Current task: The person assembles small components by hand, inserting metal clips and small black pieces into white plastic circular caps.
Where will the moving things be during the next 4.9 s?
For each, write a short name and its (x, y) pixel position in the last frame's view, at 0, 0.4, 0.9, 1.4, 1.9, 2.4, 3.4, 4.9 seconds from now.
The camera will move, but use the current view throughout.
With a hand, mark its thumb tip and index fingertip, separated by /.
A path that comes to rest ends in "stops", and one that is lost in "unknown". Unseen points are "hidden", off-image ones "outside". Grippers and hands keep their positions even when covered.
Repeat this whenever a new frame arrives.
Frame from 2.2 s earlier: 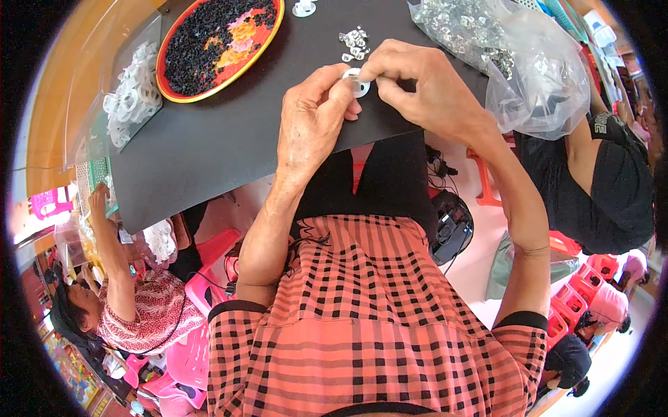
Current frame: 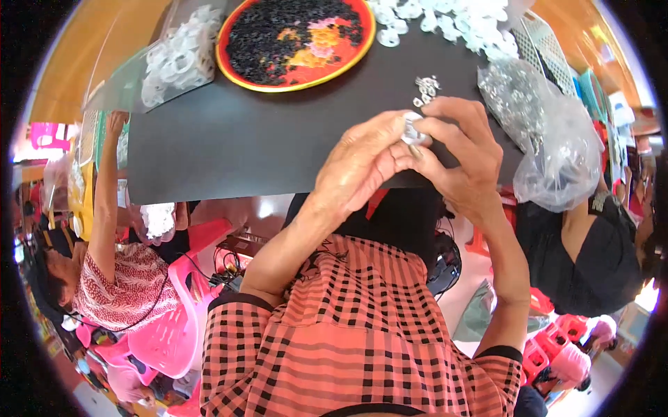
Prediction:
white plastic circular cap: (412, 128) (391, 117) (403, 130) (407, 136) (408, 136) (406, 135) (411, 138) hidden
left hand: (392, 118)/(418, 117) (369, 112)/(397, 108) (384, 124)/(409, 120) (397, 131)/(417, 134) stops
right hand: (420, 142)/(421, 122) (409, 100)/(405, 79) (323, 39)/(313, 37) (328, 45)/(325, 39) (326, 52)/(332, 42) (331, 43)/(328, 37) (330, 36)/(330, 34) (337, 51)/(343, 47)

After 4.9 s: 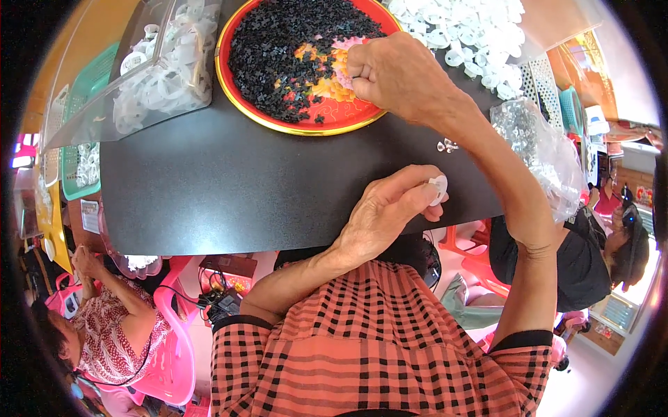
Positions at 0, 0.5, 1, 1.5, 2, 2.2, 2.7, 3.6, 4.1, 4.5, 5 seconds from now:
white plastic circular cap: hidden (437, 190) (436, 188) (435, 187) (428, 181) (422, 171) (444, 173) (457, 183) (464, 197) (467, 206) (464, 209)
small black plastic piece: hidden hidden hidden hidden (373, 92) (412, 123) (461, 159) (467, 173) (475, 191) (496, 206) (480, 198)
right hand: (360, 77)/(366, 73) (353, 79)/(356, 77) (356, 77)/(345, 76) (355, 76)/(346, 72) (382, 92)/(375, 85) (419, 123)/(414, 113) (470, 159)/(465, 146) (475, 173)/(476, 165) (479, 189)/(486, 185) (501, 206)/(502, 200) (486, 198)/(490, 192)

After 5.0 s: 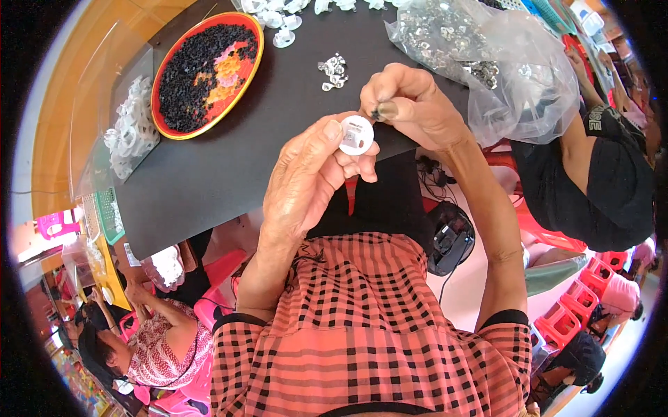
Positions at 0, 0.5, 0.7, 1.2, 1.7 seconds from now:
white plastic circular cap: (355, 134) (346, 130) (343, 123) (334, 110) (338, 113)
small black plastic piece: (376, 115) (353, 109) (348, 105) (346, 94) (348, 96)
left hand: (326, 123)/(365, 121) (315, 119)/(354, 120) (312, 114)/(351, 116) (309, 102)/(341, 98) (315, 101)/(347, 100)
right hand: (384, 111)/(389, 102) (363, 107)/(356, 97) (359, 105)/(348, 99) (356, 97)/(348, 94) (358, 98)/(354, 97)

